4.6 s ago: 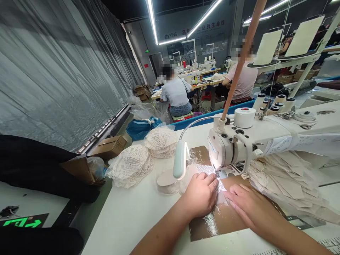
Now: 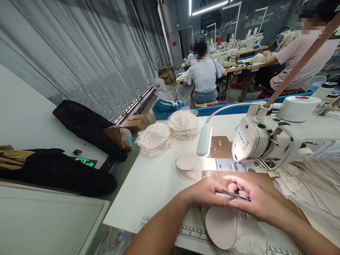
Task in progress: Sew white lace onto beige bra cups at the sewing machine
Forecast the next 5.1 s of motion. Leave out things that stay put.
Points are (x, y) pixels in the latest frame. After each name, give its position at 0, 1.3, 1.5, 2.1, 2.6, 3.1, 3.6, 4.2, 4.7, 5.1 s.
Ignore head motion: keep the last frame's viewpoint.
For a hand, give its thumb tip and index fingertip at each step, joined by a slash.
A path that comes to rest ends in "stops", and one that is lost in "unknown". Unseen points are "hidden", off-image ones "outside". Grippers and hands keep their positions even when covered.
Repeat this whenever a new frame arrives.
beige bra cup with white lace: (228, 227) (258, 229) (257, 228) (264, 233) (260, 233) (271, 238) stops
beige bra cup with white lace: (188, 164) (188, 164) (188, 164) (188, 164) (200, 185) (212, 194) (218, 198) (217, 209) (219, 211) (222, 211)
black thread snips: (237, 196) (244, 192) (245, 196) (252, 187) (243, 214) (240, 196) (237, 179) (238, 184) (237, 187) (237, 181)
left hand: (234, 207)/(230, 204) (236, 197)/(232, 199) (239, 199)/(229, 206) (231, 199)/(216, 204) (204, 170)/(204, 169) (215, 170)/(212, 173) (224, 188)/(223, 172) (229, 191)/(225, 191) (231, 192)/(230, 192) (233, 193)/(230, 194)
right hand: (230, 197)/(223, 186) (241, 192)/(232, 192) (237, 197)/(232, 199) (240, 187)/(235, 182) (256, 217)/(252, 218) unknown

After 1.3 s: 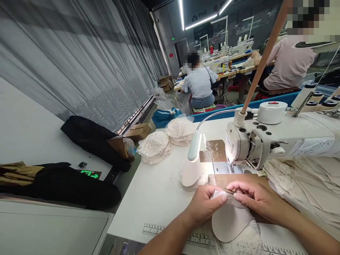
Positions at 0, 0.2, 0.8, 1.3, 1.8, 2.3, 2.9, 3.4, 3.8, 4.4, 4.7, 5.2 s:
beige bra cup with white lace: (234, 221) (234, 221) (238, 224) (245, 229) (249, 230) stops
beige bra cup with white lace: (191, 174) (191, 174) (191, 174) (197, 189) (205, 197) (210, 200) (209, 210) (211, 212) (213, 212) (207, 206) (215, 210) (213, 205)
black thread snips: (236, 193) (238, 197) (245, 188) (240, 215) (235, 197) (230, 181) (232, 185) (231, 189) (231, 183) (229, 184) (231, 187) (231, 177)
left hand: (229, 198)/(228, 201) (232, 200)/(225, 208) (224, 200)/(212, 206) (201, 174)/(202, 173) (209, 173)/(208, 177) (219, 190)/(218, 175) (223, 193)/(221, 194) (225, 194)/(225, 194) (227, 194)/(226, 196) (210, 191)/(212, 181) (221, 192)/(221, 182) (225, 190)/(224, 190)
right hand: (233, 192)/(227, 194) (230, 198)/(227, 200) (233, 188)/(229, 184) (252, 218)/(248, 219) unknown

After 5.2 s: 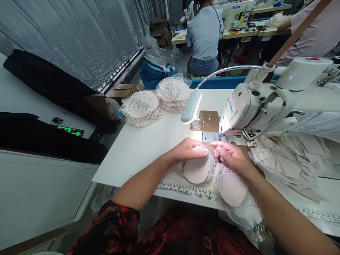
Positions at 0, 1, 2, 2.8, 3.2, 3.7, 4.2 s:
beige bra cup with white lace: (232, 189) (232, 189) (232, 189) (231, 194) (195, 129) (172, 89) (172, 89)
beige bra cup with white lace: (197, 168) (203, 173) (201, 176) (192, 178) (139, 131) (137, 105) (140, 103)
black thread snips: (217, 146) (216, 153) (215, 153) (252, 179) hidden hidden hidden
left hand: (209, 156)/(208, 156) (210, 155)/(209, 157) (211, 160)/(200, 161) (189, 170)/(184, 168) (137, 132)/(138, 132) (151, 113)/(143, 95) (253, 189)/(264, 177)
right hand: (216, 148)/(209, 146) (209, 154)/(207, 151) (210, 155)/(209, 156) (239, 179)/(237, 176) unknown

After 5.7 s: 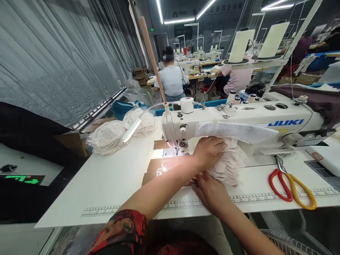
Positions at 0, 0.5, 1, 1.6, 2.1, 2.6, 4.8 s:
white lace piece with mesh lining: hidden (161, 216) (148, 208) (138, 177) (146, 210) (147, 203) (158, 183)
white lace piece with mesh lining: hidden (156, 197) (140, 201) (90, 197) (136, 170) (119, 174) (119, 174)
left hand: (224, 151)/(228, 148) (157, 167)/(159, 170) (149, 180)/(151, 181) (90, 175)/(94, 188) (140, 180)/(143, 173) (140, 218)/(148, 182) (150, 197)/(159, 185)

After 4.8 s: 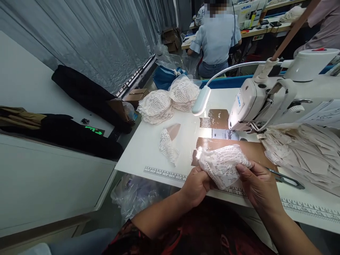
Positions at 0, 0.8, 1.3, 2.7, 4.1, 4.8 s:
white lace piece with mesh lining: (223, 165) (220, 173) (232, 174) (214, 184) (211, 139) (216, 143)
left hand: (216, 177)/(222, 166) (192, 159)/(208, 155) (232, 208)/(223, 204) (219, 169)/(220, 172) (231, 147)/(228, 150) (227, 143)/(229, 140)

